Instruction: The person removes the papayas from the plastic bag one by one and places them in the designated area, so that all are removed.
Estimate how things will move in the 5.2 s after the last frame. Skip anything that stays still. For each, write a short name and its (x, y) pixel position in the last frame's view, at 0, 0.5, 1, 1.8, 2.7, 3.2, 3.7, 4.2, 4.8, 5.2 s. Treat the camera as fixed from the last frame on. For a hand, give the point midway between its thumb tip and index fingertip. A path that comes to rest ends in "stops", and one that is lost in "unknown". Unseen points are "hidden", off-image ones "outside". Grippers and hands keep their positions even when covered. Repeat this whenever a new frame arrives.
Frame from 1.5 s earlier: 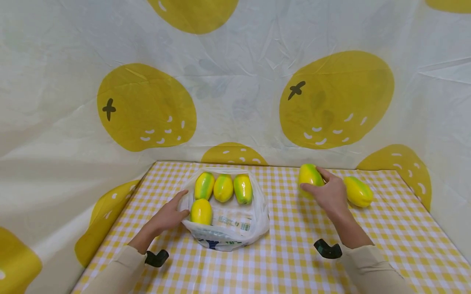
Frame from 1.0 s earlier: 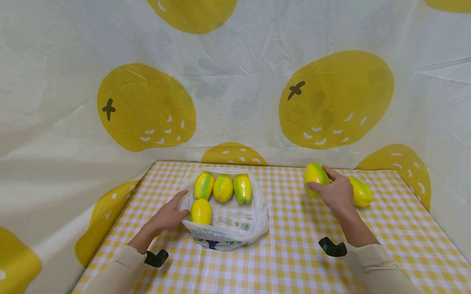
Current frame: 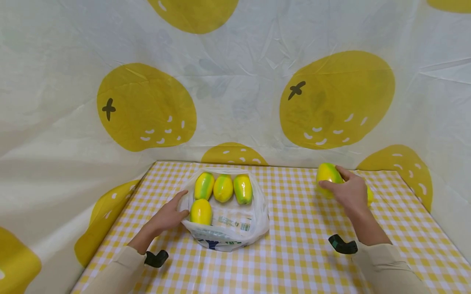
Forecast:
yellow-green papaya: (329, 178) (335, 178) (335, 180) (332, 184) (330, 189) stops
right hand: (335, 173) (341, 172) (341, 176) (338, 180) (335, 184) (335, 185) (335, 185) (334, 185) (334, 184) (332, 178)

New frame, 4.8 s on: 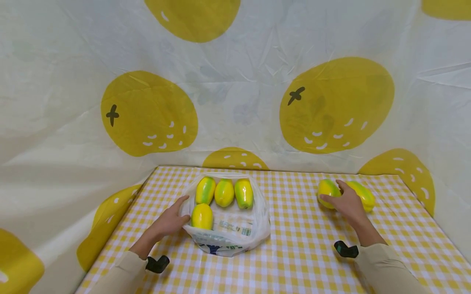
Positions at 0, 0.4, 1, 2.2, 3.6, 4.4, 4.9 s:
right hand: (335, 188) (332, 182) (315, 182) (279, 191) (246, 201) (229, 208) (218, 212)

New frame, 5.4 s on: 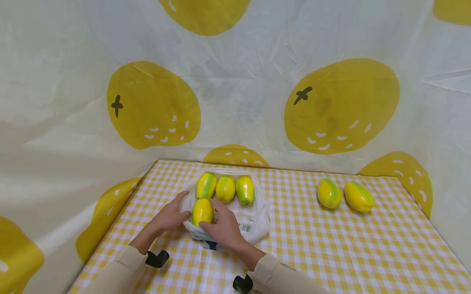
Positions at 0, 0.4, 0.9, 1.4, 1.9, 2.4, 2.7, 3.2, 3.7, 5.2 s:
mostly yellow papaya: (202, 212) (201, 213) (201, 212) (202, 212) (207, 208) (216, 200) (222, 196) (232, 191) (241, 187) (270, 176)
right hand: (208, 211) (203, 213) (202, 213) (202, 212) (209, 208) (217, 200) (223, 196) (233, 190) (243, 185) (275, 174)

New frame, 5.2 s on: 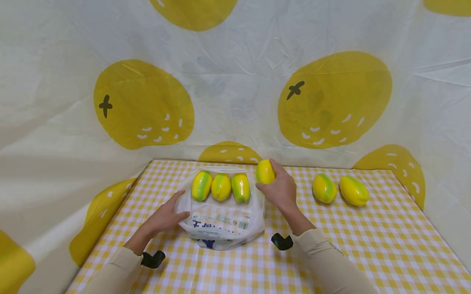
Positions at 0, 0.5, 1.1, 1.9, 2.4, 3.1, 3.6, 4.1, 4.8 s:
mostly yellow papaya: (266, 173) (275, 172) (283, 172) (290, 174) (291, 175) (291, 178) (291, 180) (290, 181) (289, 184)
right hand: (270, 171) (278, 170) (288, 169) (295, 171) (296, 172) (296, 175) (295, 176) stops

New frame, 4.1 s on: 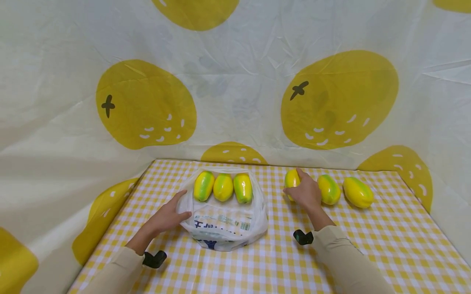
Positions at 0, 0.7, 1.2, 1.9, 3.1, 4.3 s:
mostly yellow papaya: (293, 182) (292, 185) (290, 186) hidden (305, 188) (305, 188)
right hand: (297, 179) (295, 179) (294, 176) (284, 173) (250, 182) (242, 185)

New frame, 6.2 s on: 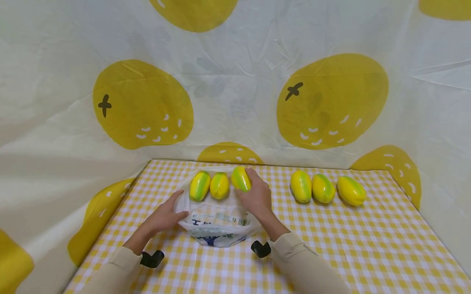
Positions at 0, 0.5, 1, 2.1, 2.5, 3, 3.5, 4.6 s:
green-striped yellow papaya: (241, 180) (251, 179) (261, 177) (288, 179) (297, 180) (309, 182) (323, 184) (354, 193)
right hand: (246, 178) (255, 177) (267, 176) (294, 178) (303, 180) (314, 182) (329, 183) (363, 192)

